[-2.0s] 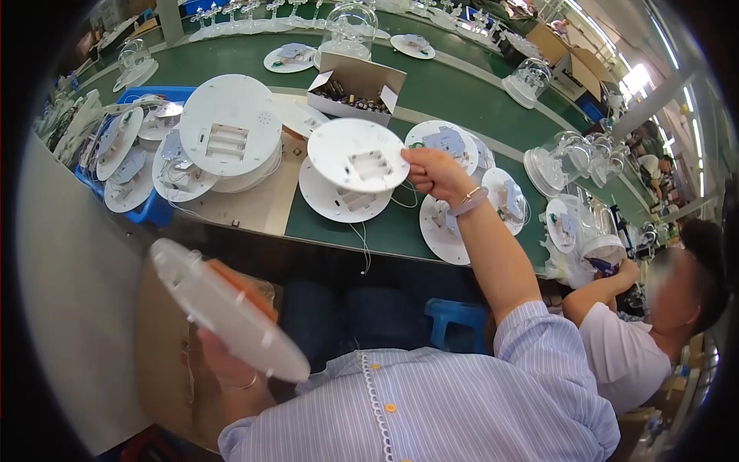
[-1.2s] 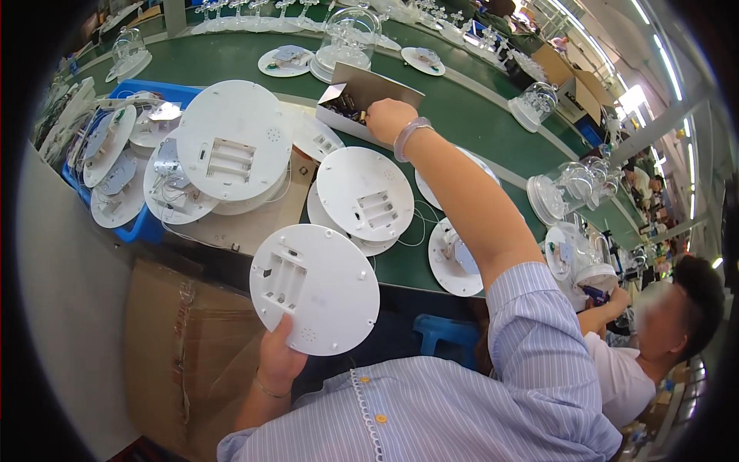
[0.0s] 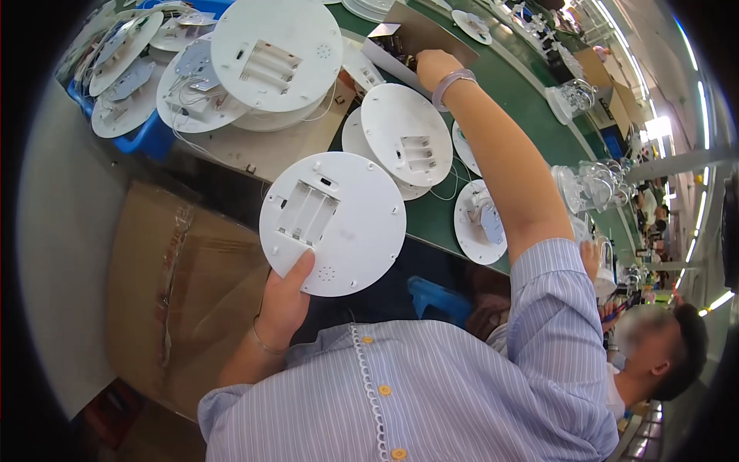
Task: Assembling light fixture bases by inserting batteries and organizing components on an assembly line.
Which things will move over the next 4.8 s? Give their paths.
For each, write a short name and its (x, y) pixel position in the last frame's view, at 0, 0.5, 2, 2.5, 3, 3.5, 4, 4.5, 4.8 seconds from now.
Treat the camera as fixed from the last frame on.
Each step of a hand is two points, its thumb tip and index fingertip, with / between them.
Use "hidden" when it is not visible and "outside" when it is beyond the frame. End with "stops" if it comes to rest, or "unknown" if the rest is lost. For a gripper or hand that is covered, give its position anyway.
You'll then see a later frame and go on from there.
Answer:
white round lamp base: (333, 223) hidden (385, 294) (381, 296) (379, 302) (372, 317) (367, 320) (375, 329) (378, 328)
gold and blue AA battery: hidden (416, 56) (385, 273) (363, 268) (361, 273) (361, 290) (360, 288) (376, 302) (370, 301)
gold and blue AA battery: hidden hidden (396, 284) (398, 268) (435, 246) (402, 291) (391, 302) (373, 317) (376, 314)
right hand: (425, 69)/(423, 69) (417, 65)/(414, 55) (403, 285)/(387, 261) (407, 267)/(397, 245) (453, 243)/(431, 242) (414, 290)/(407, 289) (401, 305)/(402, 295) (388, 325)/(387, 313) (388, 318)/(398, 275)

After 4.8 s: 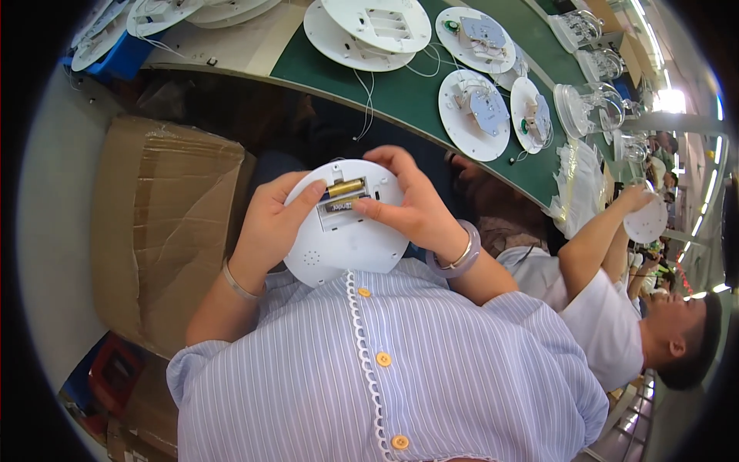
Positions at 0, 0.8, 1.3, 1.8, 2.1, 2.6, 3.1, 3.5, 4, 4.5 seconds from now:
white round lamp base: (346, 222) (333, 224) (335, 217) (332, 213) (327, 206) (295, 149) (305, 136) (304, 147) (298, 171) (301, 221)
gold and blue AA battery: (337, 188) (324, 193) (327, 186) (318, 184) (311, 177) (260, 122) (268, 117) (259, 127) (260, 136) (266, 156)
gold and blue AA battery: (344, 204) (325, 207) (327, 199) (322, 195) (315, 187) (272, 130) (283, 122) (274, 134) (271, 146) (270, 177)
gold and blue AA battery: hidden hidden hidden hidden outside (357, 14) (295, 135) (288, 139) (283, 155) (273, 197)
right hand: (358, 207)/(372, 159) (338, 210)/(343, 174) (342, 196)/(347, 156) outside outside outside (303, 162)/(293, 140) (336, 139)/(355, 78) (357, 155)/(355, 103) (384, 152)/(302, 111)

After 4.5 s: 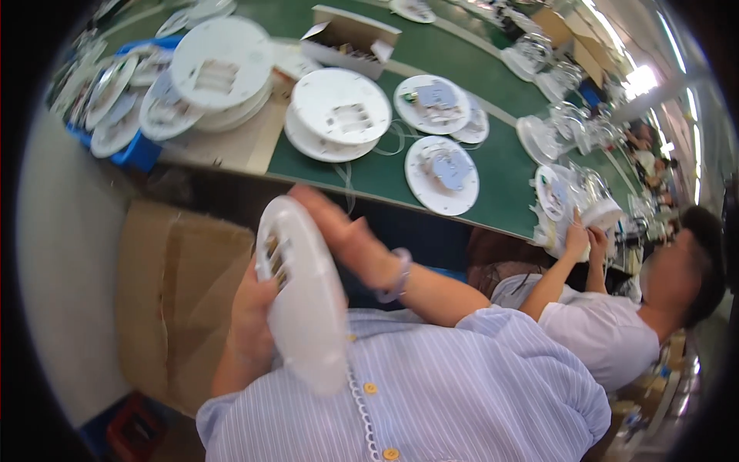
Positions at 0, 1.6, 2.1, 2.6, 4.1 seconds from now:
white round lamp base: (303, 291) (159, 292) (339, 198) (519, 139) hidden
white round lamp base: (341, 106) (341, 106) (341, 106) (340, 108) (309, 239)
gold and blue AA battery: (271, 245) hidden (276, 179) (511, 117) hidden
gold and blue AA battery: (276, 260) hidden (291, 187) (514, 123) hidden
gold and blue AA battery: (281, 275) hidden (306, 196) (516, 128) hidden
left hand: (266, 282)/(286, 242) (145, 274)/(94, 222) (295, 213)/(274, 182) (298, 122)/(292, 126) (259, 231)/(277, 218)
right hand: (352, 234)/(293, 208) (299, 309)/(286, 280) (414, 213)/(387, 187) (524, 155)/(538, 141) (390, 55)/(387, 54)

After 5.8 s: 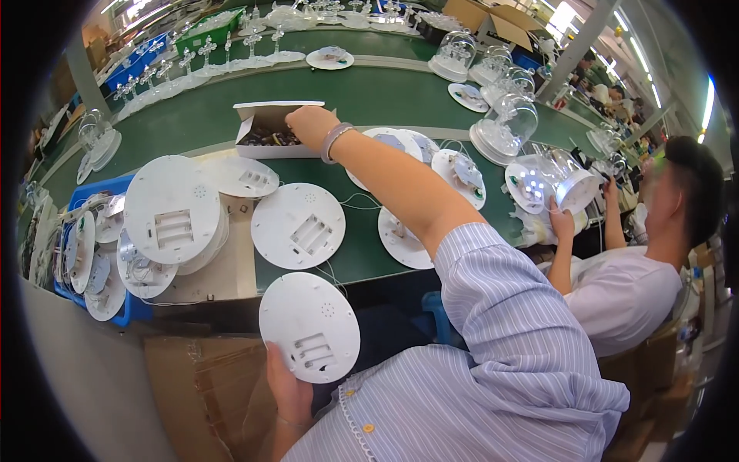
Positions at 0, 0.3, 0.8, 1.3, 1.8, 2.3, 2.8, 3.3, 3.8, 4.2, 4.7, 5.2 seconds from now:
white round lamp base: (309, 327) (332, 332) (339, 326) (337, 334) (334, 333) (332, 328) (329, 321) (322, 328) (329, 332) (321, 331) (300, 326) (262, 317)
gold and blue AA battery: hidden (304, 119) (372, 205) (362, 310) (346, 331) (348, 319) (343, 314) (336, 320) (344, 320) (333, 323) (314, 324) (281, 313)
gold and blue AA battery: hidden (300, 127) (387, 214) (382, 302) (382, 294) (381, 286) (382, 279) (354, 310) (354, 344) (346, 328) (325, 329) (293, 316)
left hand: (270, 344)/(282, 326) (289, 345)/(302, 329) (313, 340)/(314, 323) (317, 344)/(320, 322) (318, 345)/(318, 323) (322, 346)/(319, 324) (315, 339)/(314, 316) (311, 339)/(314, 316) (319, 343)/(316, 320) (334, 342)/(313, 319) (317, 341)/(289, 318) (285, 333)/(267, 313)
right hand: (303, 131)/(301, 130) (317, 118)/(310, 117) (368, 191)/(367, 205) (371, 320)/(356, 308) (362, 334)/(350, 323) (357, 312)/(356, 275) (357, 293)/(365, 259) (368, 312)/(353, 306) (366, 343)/(347, 340) (370, 330)/(348, 315) (313, 139)/(305, 135) (311, 120)/(309, 118)

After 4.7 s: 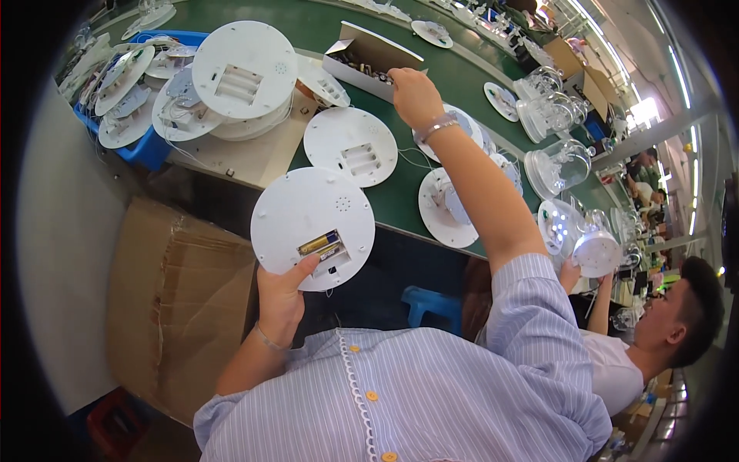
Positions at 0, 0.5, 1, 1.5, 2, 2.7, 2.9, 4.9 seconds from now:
white round lamp base: (313, 229) (277, 202) (285, 217) (287, 227) (287, 240) (294, 243) (308, 247) (311, 227)
gold and blue AA battery: (319, 241) (292, 216) (297, 227) (305, 222) (307, 225) (314, 233) (316, 235) (262, 257)
gold and blue AA battery: (327, 252) (303, 225) (306, 236) (312, 234) (315, 238) (320, 246) (324, 250) (280, 275)
gold and blue AA battery: hidden hidden (400, 65) (345, 232) (330, 248) (326, 258) (332, 264) (298, 290)
left hand: (314, 259)/(295, 226) (287, 236)/(276, 212) (291, 245)/(275, 215) (275, 239)/(275, 217) (276, 245)/(276, 219) (287, 251)/(286, 227) (279, 250)/(282, 224) (244, 290)/(229, 249)
right hand: (396, 83)/(390, 77) (397, 70)/(394, 69) (414, 56)/(405, 62) (344, 243)/(340, 224) (345, 254)/(344, 229) (334, 243)/(339, 204) (373, 229)/(360, 189) (393, 297)/(353, 280)

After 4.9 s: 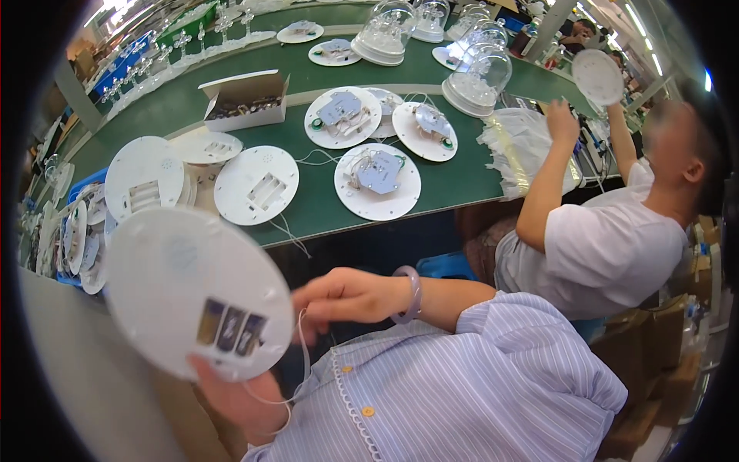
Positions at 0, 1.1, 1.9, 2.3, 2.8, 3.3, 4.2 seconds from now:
white round lamp base: (199, 293) (399, 107) hidden hidden (503, 143) stops
white round lamp base: (256, 185) (256, 186) (262, 213) stops
left hand: (202, 354)/(190, 327) (233, 209)/(237, 211) (252, 244)/(252, 236) (250, 241)/(252, 233) (252, 242)/(251, 231) (250, 245)/(250, 234) (253, 242)/(243, 225)
right hand: (315, 311)/(283, 309) (402, 137)/(408, 108) (267, 114)/(263, 109) (269, 115)/(264, 111) (265, 116)/(264, 110) (260, 117)/(253, 114) (268, 114)/(269, 112)

